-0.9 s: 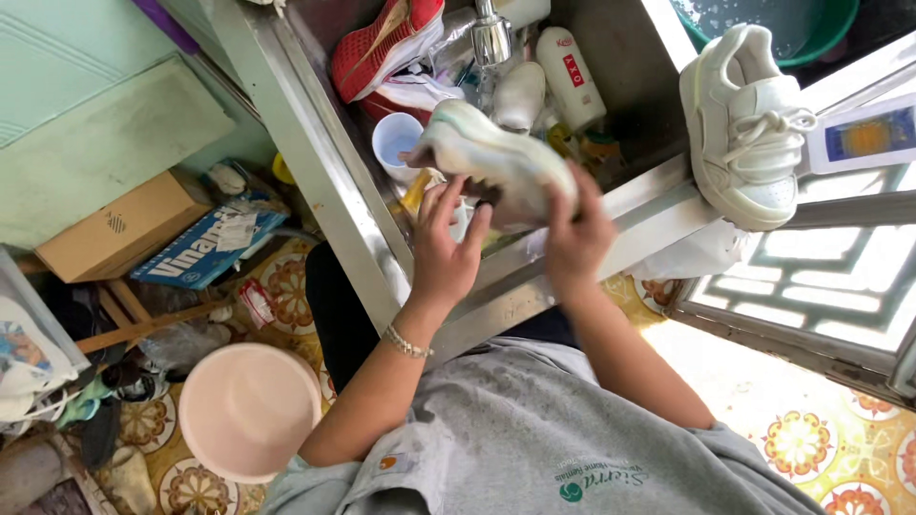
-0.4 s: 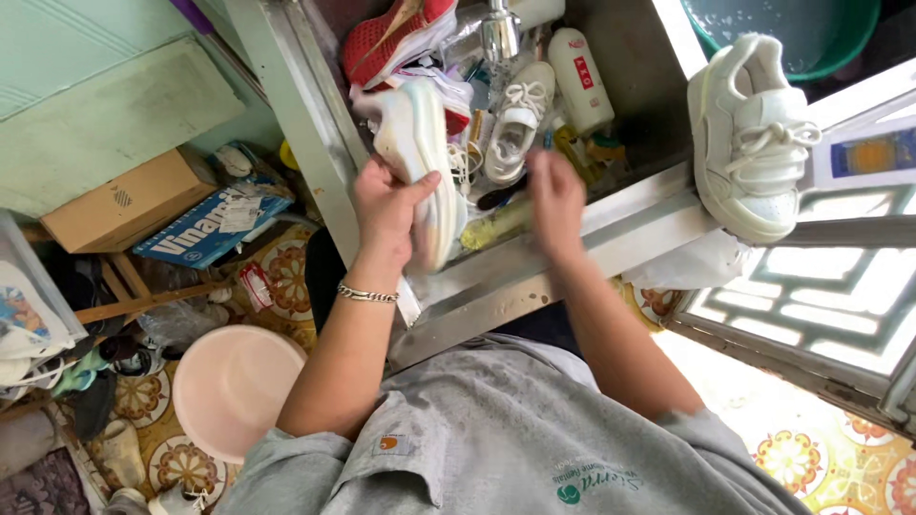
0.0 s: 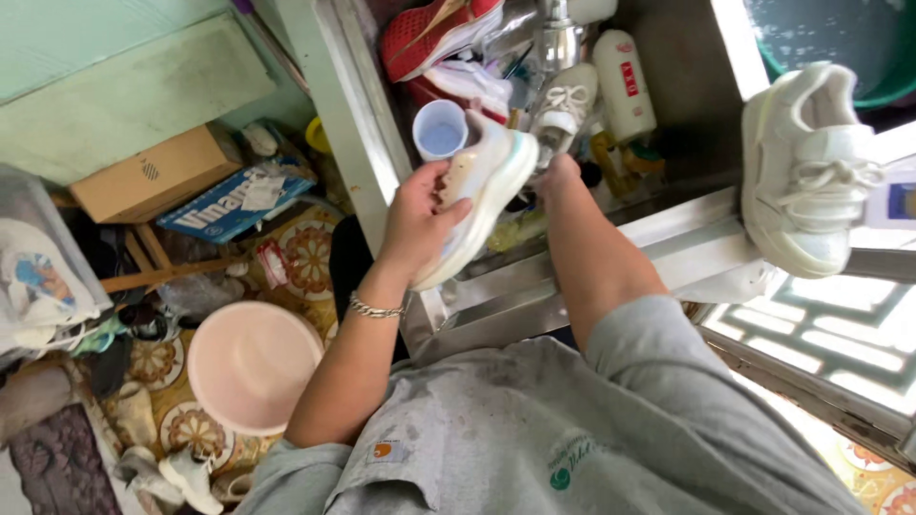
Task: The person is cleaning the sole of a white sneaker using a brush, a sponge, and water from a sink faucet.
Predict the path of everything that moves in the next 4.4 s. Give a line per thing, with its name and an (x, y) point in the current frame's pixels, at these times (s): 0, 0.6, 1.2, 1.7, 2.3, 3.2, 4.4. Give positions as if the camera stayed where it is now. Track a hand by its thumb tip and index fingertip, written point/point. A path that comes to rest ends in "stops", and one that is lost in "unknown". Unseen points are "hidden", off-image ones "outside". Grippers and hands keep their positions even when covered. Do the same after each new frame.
white laceless sneaker with pastel trim: (477, 189) (466, 198) (448, 210) (462, 208) (473, 205) stops
black scrub brush: (547, 184) (558, 156) (552, 178) (544, 202) (513, 257) (504, 268) (509, 275)
left hand: (472, 203)/(456, 163) (443, 196)/(454, 165) (470, 285)/(436, 210) (479, 304)/(460, 233) (498, 307)/(470, 255) (490, 313)/(454, 264) (490, 319)/(456, 269)
right hand: (556, 153)/(554, 164) (548, 162)/(540, 174) (501, 234)/(491, 224) (561, 235)/(552, 206) (533, 266)/(536, 251) (530, 267)/(533, 257) (531, 279)/(538, 267)

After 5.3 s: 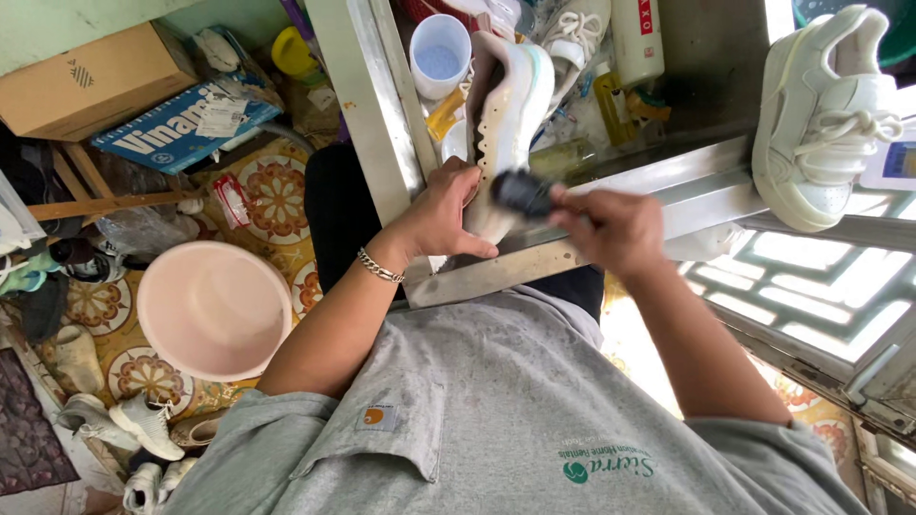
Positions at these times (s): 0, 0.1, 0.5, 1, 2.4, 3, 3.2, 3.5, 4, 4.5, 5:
white laceless sneaker with pastel trim: (505, 136) (503, 133) (506, 136) (501, 133) (516, 146) (523, 143) (519, 141) (517, 144) (520, 149) stops
black scrub brush: (537, 199) (515, 228) (541, 195) (508, 214) (564, 131) (536, 171) (526, 165) (527, 144) (538, 146) (521, 132) (535, 156)
left hand: (499, 259)/(459, 205) (498, 259)/(457, 207) (497, 258)/(461, 206) (499, 250)/(465, 205) (504, 230)/(508, 172) (503, 231)/(506, 179) (505, 231)/(502, 183) (503, 232)/(500, 185) (505, 228)/(512, 175) (503, 224)/(507, 183) (510, 233)/(516, 184)
right hand: (551, 218)/(555, 205) (547, 226)/(548, 213) (558, 216)/(562, 204) (540, 223)/(545, 209) (560, 163)/(571, 148) (562, 178)/(567, 167) (552, 177)/(560, 163) (546, 167)/(555, 160) (552, 163)/(558, 160) (530, 160)/(538, 155) (551, 172)/(561, 167)

